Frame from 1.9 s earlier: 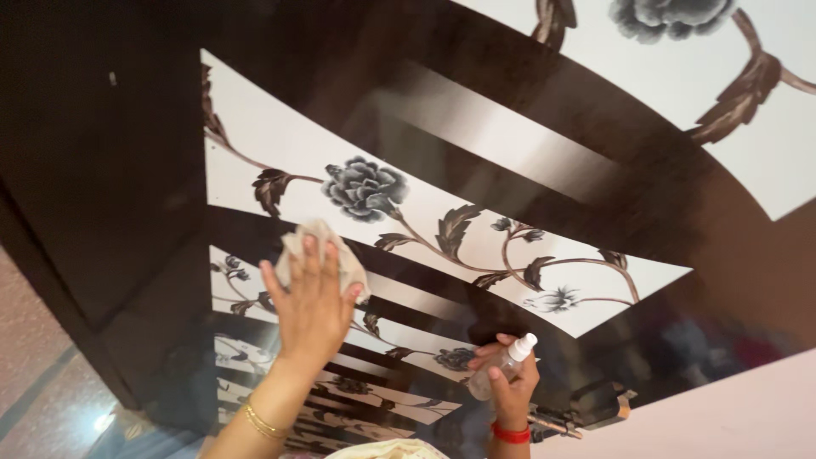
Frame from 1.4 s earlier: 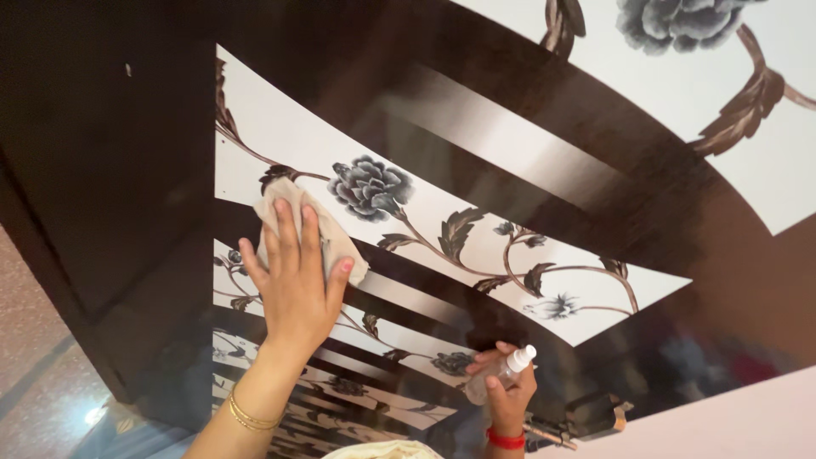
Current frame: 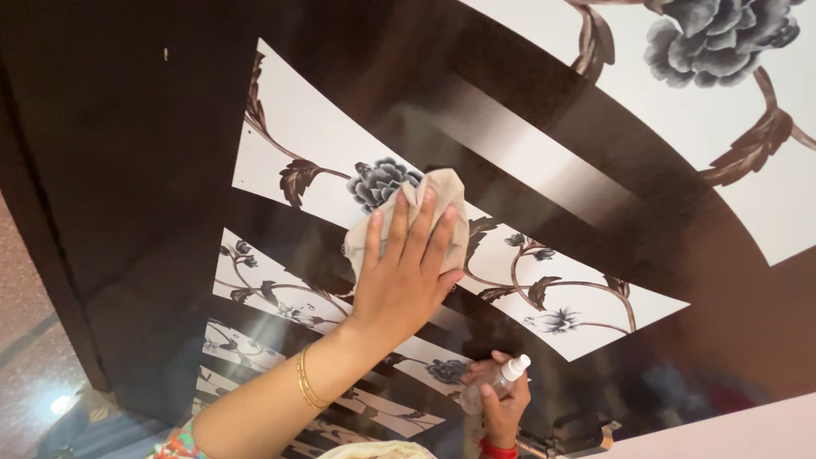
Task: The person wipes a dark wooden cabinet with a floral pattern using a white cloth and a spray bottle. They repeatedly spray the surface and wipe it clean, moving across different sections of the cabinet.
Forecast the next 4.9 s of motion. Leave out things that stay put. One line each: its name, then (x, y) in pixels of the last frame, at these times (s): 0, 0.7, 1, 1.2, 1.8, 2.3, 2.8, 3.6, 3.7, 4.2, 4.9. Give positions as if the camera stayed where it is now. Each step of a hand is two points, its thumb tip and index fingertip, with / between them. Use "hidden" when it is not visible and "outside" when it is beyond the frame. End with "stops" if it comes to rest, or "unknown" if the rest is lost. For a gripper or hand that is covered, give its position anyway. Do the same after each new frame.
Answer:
white cloth: (414, 219) (403, 167) (394, 166) (337, 147) (358, 200) (381, 224) (522, 348) (578, 341) (604, 366) (526, 315) (535, 341)
clear spray bottle with white cap: (493, 384) (494, 386) (495, 384) (495, 388) (494, 387) (493, 384) (535, 403) (556, 390) (536, 363) (487, 294) (384, 288)
left hand: (458, 261)/(440, 192) (463, 239)/(433, 161) (453, 230)/(422, 153) (411, 211)/(354, 139) (420, 261)/(377, 183) (422, 275)/(413, 215) (514, 409)/(536, 335) (540, 405)/(558, 358) (542, 390)/(549, 339) (492, 327)/(491, 271) (393, 320)/(400, 274)
right hand: (482, 382)/(496, 354) (482, 385)/(496, 358) (485, 381)/(501, 356) (484, 385)/(498, 358) (482, 382)/(498, 357) (482, 384)/(496, 355) (559, 423)/(528, 374) (590, 447)/(588, 377) (578, 454)/(621, 414) (454, 337)/(495, 298) (492, 327)/(518, 324)

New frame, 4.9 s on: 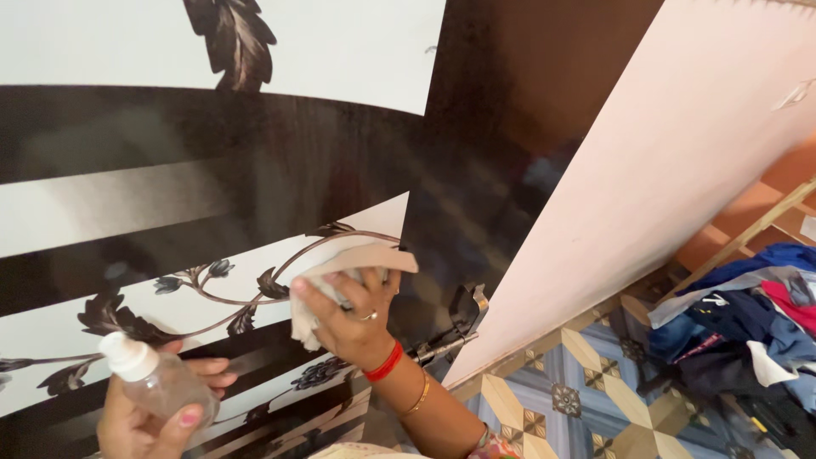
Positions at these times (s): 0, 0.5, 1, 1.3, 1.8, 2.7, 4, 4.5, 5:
white cloth: (344, 280) (347, 295) (412, 150) (421, 157) (348, 280) (362, 265) (384, 303) (380, 299) (380, 309)
clear spray bottle with white cap: (161, 380) (172, 379) (162, 384) (161, 378) (155, 366) (160, 362) (126, 408) (80, 451) outside
left hand: (196, 397)/(176, 345) (200, 397)/(181, 347) (195, 401)/(174, 353) (198, 397)/(174, 345) (195, 386)/(168, 335) (198, 382)/(173, 333) (168, 418)/(147, 363) (104, 397)/(162, 420) (93, 408)/(154, 436)
right hand: (304, 303)/(304, 290) (317, 320)/(314, 289) (347, 196)/(359, 146) (359, 194)/(377, 140) (326, 296)/(329, 265) (330, 290)/(334, 251) (351, 321)/(378, 275) (346, 326)/(372, 281) (352, 328)/(382, 286)

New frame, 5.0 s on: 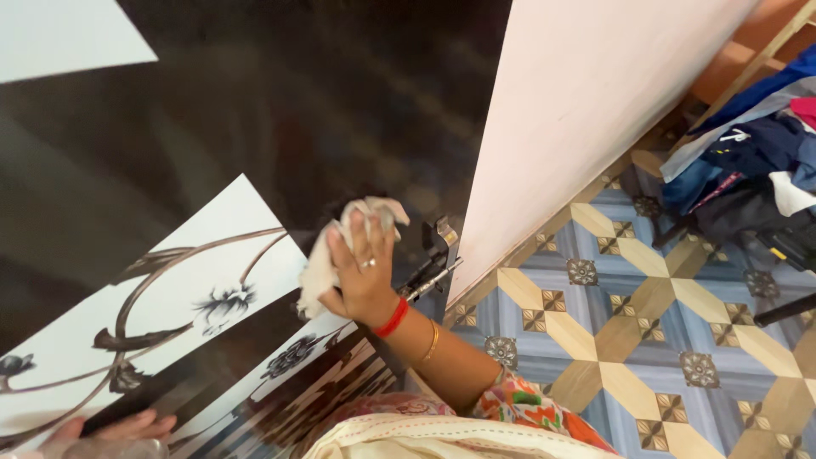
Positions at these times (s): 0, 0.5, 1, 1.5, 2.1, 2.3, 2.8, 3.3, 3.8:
white cloth: (344, 249) (323, 242) (282, 270) (312, 250) (296, 266) (350, 242) (306, 266) (293, 253) (286, 234)
clear spray bottle with white cap: (108, 450) (114, 456) (96, 449) (98, 448) (75, 449) (67, 452) outside (37, 458) (43, 452)
left hand: (96, 395)/(169, 405) (91, 393)/(169, 400) (89, 401)/(171, 403) (87, 400)/(162, 409) (74, 401)/(146, 408) (62, 403)/(136, 408) (12, 416)/(104, 410) (18, 435)/(71, 404) (79, 449)/(11, 409)
right hand: (320, 275)/(338, 225) (308, 268)/(294, 230) (275, 297)/(244, 296) (290, 286)/(271, 272) (284, 294)/(266, 276) (315, 279)/(311, 241) (283, 301)/(268, 273) (267, 297)/(256, 255) (255, 283)/(249, 226)

